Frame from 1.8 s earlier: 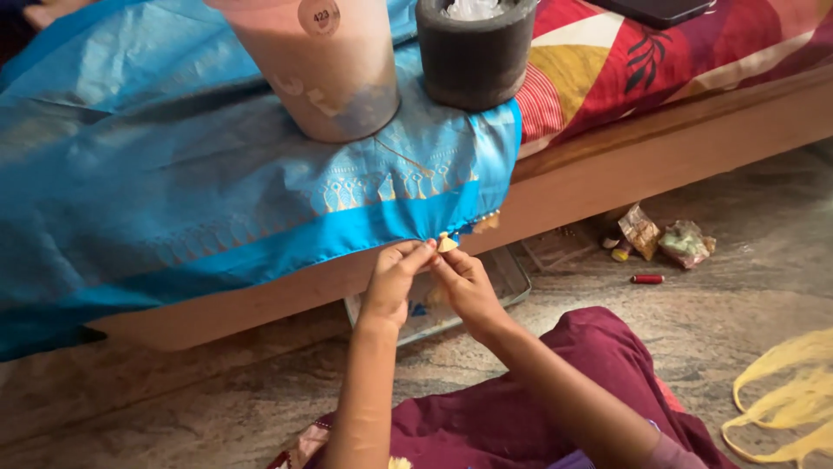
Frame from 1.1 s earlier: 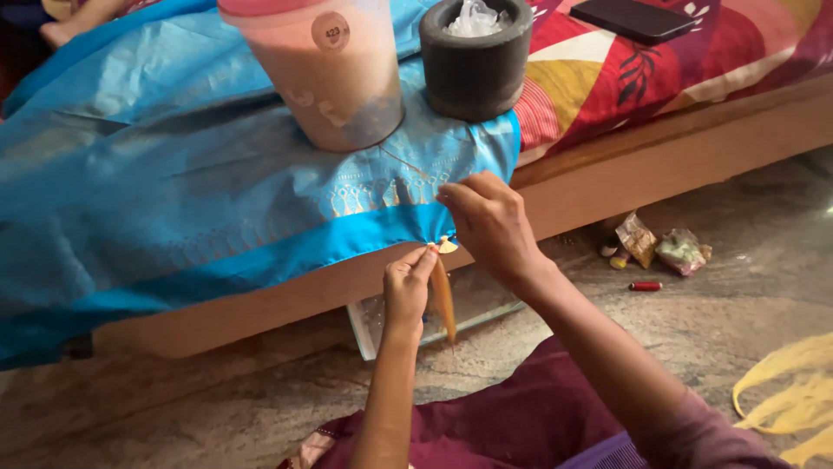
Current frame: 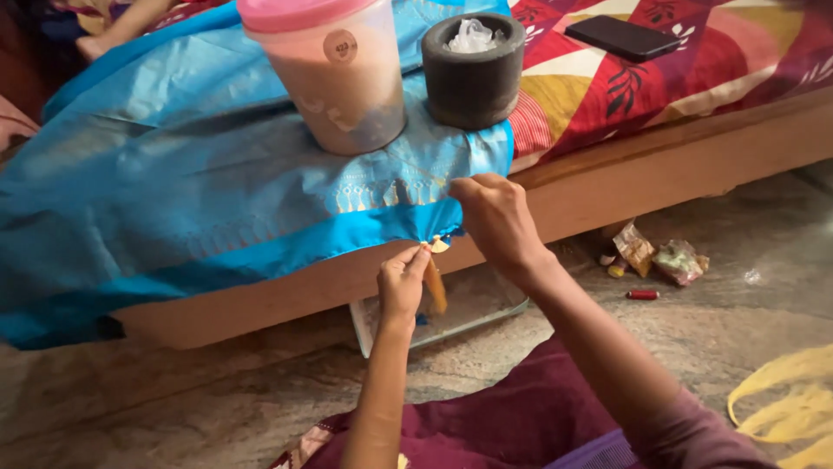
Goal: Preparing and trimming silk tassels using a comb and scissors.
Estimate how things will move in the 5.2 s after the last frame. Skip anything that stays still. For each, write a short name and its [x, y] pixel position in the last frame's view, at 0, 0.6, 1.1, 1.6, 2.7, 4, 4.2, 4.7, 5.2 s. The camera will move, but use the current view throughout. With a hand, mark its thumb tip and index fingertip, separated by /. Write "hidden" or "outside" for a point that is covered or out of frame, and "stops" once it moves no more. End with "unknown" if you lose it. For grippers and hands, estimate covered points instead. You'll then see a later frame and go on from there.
golden silk thread bundle: [435, 284] [436, 295] [433, 275] [442, 285] [443, 277] [434, 246] [432, 244] [445, 287] [445, 297]
right hand: [463, 197]/[448, 189] [486, 227]/[481, 225] [562, 300]/[554, 290] [642, 367]/[624, 363] unknown

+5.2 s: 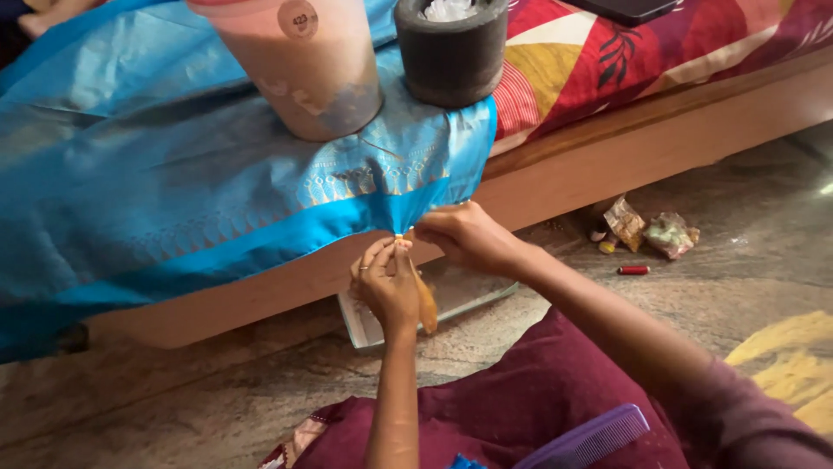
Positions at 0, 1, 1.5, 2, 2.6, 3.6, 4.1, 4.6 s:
golden silk thread bundle: [426, 298] [430, 298] [429, 295] [428, 292] hidden [427, 294] [423, 273] [427, 291]
right hand: [421, 239]/[419, 234] [419, 253]/[413, 245] [384, 237]/[392, 230] [415, 255]/[408, 245] [422, 253]/[411, 245] [419, 231]/[415, 235] [425, 230]/[421, 235] [421, 235]/[419, 232]

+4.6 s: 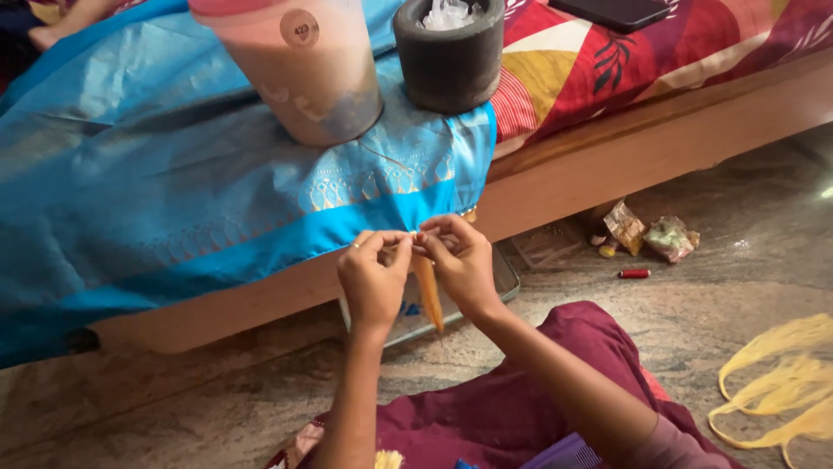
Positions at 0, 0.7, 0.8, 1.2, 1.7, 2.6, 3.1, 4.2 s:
golden silk thread bundle: [428, 289] [434, 286] [431, 284] [427, 284] [435, 286] [433, 282] [434, 272] [424, 248]
left hand: [411, 239]/[409, 238] [409, 236]/[411, 240] [404, 237]/[407, 239] [400, 232]/[399, 239] [409, 233]/[407, 230] [404, 227]/[405, 228] [393, 225]/[391, 232] [408, 235]/[412, 223]
right hand: [422, 234]/[421, 231] [422, 243]/[424, 241] [428, 242]/[430, 242] [424, 250]/[426, 250] [421, 234]/[419, 222] [425, 239]/[421, 232] [426, 230]/[425, 229] [444, 270]/[447, 267]

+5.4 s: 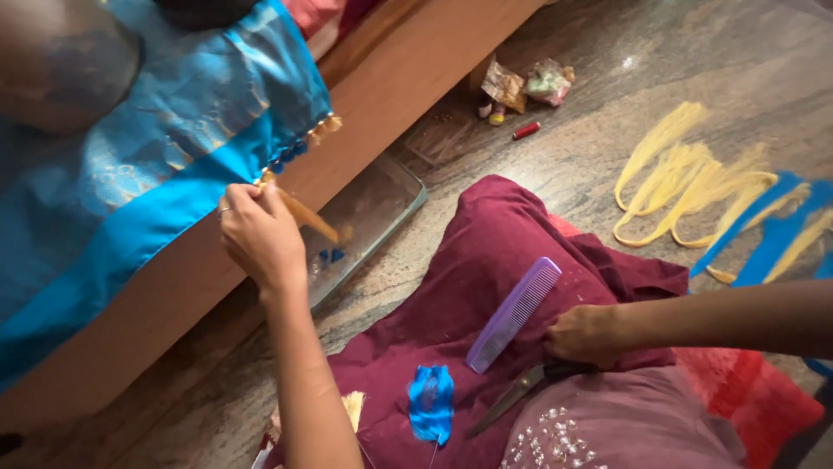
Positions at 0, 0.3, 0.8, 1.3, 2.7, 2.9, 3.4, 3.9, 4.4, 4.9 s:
golden silk thread bundle: [308, 216] [311, 224] [303, 218] [330, 236] [323, 218] [323, 218] [341, 242] [340, 242] [331, 257] [335, 260]
black-handled scissors: [531, 378] [531, 379] [483, 295] [403, 238] [418, 239] [427, 248] [428, 236] [429, 225] [382, 195] [376, 188]
left hand: [275, 185]/[256, 198] [277, 189]/[248, 203] [254, 197]/[254, 204] [269, 214]/[273, 212] [266, 232]/[262, 232] [268, 239]/[247, 234] [307, 219]/[301, 206] [292, 210]/[304, 207] [296, 217]/[315, 215] [298, 219]/[316, 215]
right hand: [597, 362]/[572, 349] [586, 355]/[576, 346] [505, 320]/[516, 310] [442, 256]/[461, 259] [451, 253]/[470, 254] [468, 261]/[481, 260] [480, 251]/[499, 249] [479, 248]/[503, 239] [455, 217]/[454, 179] [455, 207]/[475, 164]

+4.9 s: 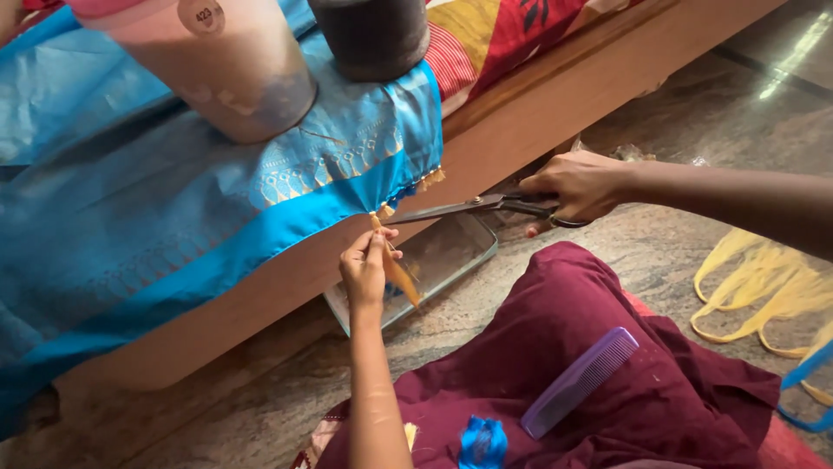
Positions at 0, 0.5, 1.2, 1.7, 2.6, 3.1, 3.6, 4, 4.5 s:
golden silk thread bundle: [400, 275] [401, 276] [400, 272] [408, 272] [406, 287] [453, 326] [518, 324] [512, 316] [513, 311]
black-handled scissors: [479, 205] [461, 206] [464, 208] [477, 207] hidden hidden hidden hidden hidden
left hand: [378, 232]/[393, 231] [377, 235]/[391, 232] [379, 234]/[393, 231] [385, 229]/[399, 227] [380, 261]/[395, 255] [360, 300]/[367, 297] [367, 307]/[365, 306] [358, 271]/[356, 272] [301, 234]/[349, 213]
right hand: [529, 238]/[548, 204] [501, 234]/[512, 202] [510, 239]/[514, 204] [523, 242]/[518, 211] [519, 374]/[519, 356] [509, 336]/[510, 333] [571, 335]/[569, 327] [562, 327]/[556, 325] [558, 322]/[555, 321]

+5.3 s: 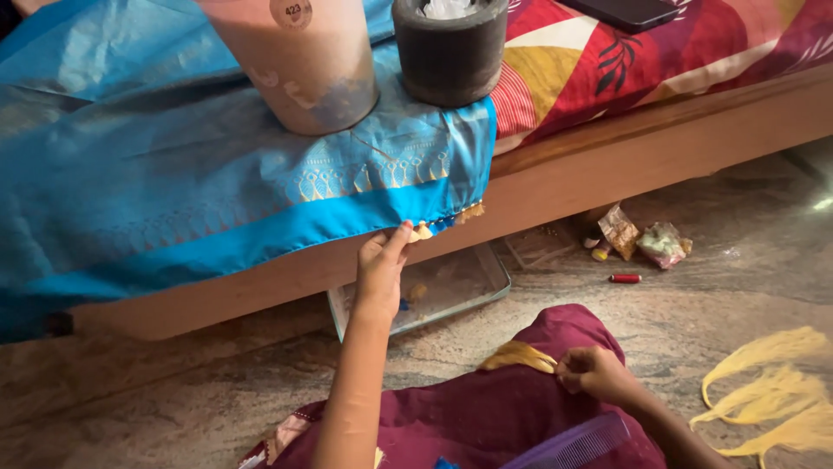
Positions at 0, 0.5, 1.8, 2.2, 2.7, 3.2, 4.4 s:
golden silk thread bundle: [519, 356] [516, 356] [516, 364] [512, 366] [514, 365] [516, 364] [403, 307]
left hand: [402, 226]/[410, 230] [397, 226]/[394, 231] [424, 234]/[426, 231] [434, 238]/[431, 232] [364, 249]/[415, 212] [356, 246]/[418, 206] [378, 237]/[376, 231]
right hand: [564, 380]/[561, 378] [560, 380]/[558, 377] [562, 386]/[551, 378] [559, 386]/[548, 380] [561, 383]/[550, 380] [559, 373]/[551, 374] [398, 257]/[392, 253]

